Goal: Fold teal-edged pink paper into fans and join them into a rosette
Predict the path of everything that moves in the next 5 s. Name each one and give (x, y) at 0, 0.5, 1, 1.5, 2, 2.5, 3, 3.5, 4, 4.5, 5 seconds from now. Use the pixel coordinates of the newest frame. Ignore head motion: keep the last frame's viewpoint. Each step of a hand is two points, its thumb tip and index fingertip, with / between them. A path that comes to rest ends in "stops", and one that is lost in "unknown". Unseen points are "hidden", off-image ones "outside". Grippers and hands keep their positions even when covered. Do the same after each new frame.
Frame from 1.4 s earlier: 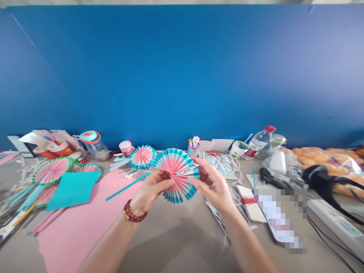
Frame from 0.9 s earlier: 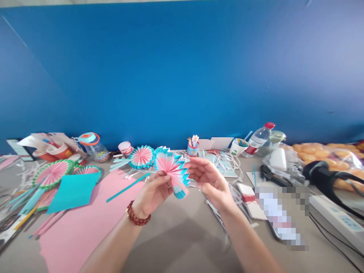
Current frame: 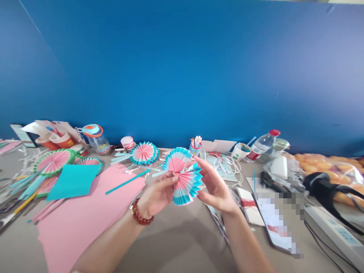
teal-edged pink pleated paper fan: (181, 175) (183, 181) (188, 185) (182, 187) (175, 176) (176, 184) (176, 195) (183, 183) (183, 179) (179, 178) (179, 178)
left hand: (179, 177)/(181, 173) (182, 184)/(178, 184) (181, 183)/(178, 187) (181, 185)/(182, 184) (170, 177)/(171, 169) (166, 186)/(174, 180) (178, 197)/(187, 188) (177, 189)/(183, 188) (178, 193)/(185, 192) (177, 197)/(187, 193) (179, 198)/(187, 195)
right hand: (197, 191)/(195, 159) (198, 177)/(201, 157) (194, 178)/(195, 161) (187, 183)/(187, 183) (185, 185)/(180, 181) (194, 186)/(186, 188) (195, 190)/(188, 197) (196, 181)/(190, 181) (189, 182)/(186, 182) (191, 186)/(183, 187) (191, 187)/(182, 188)

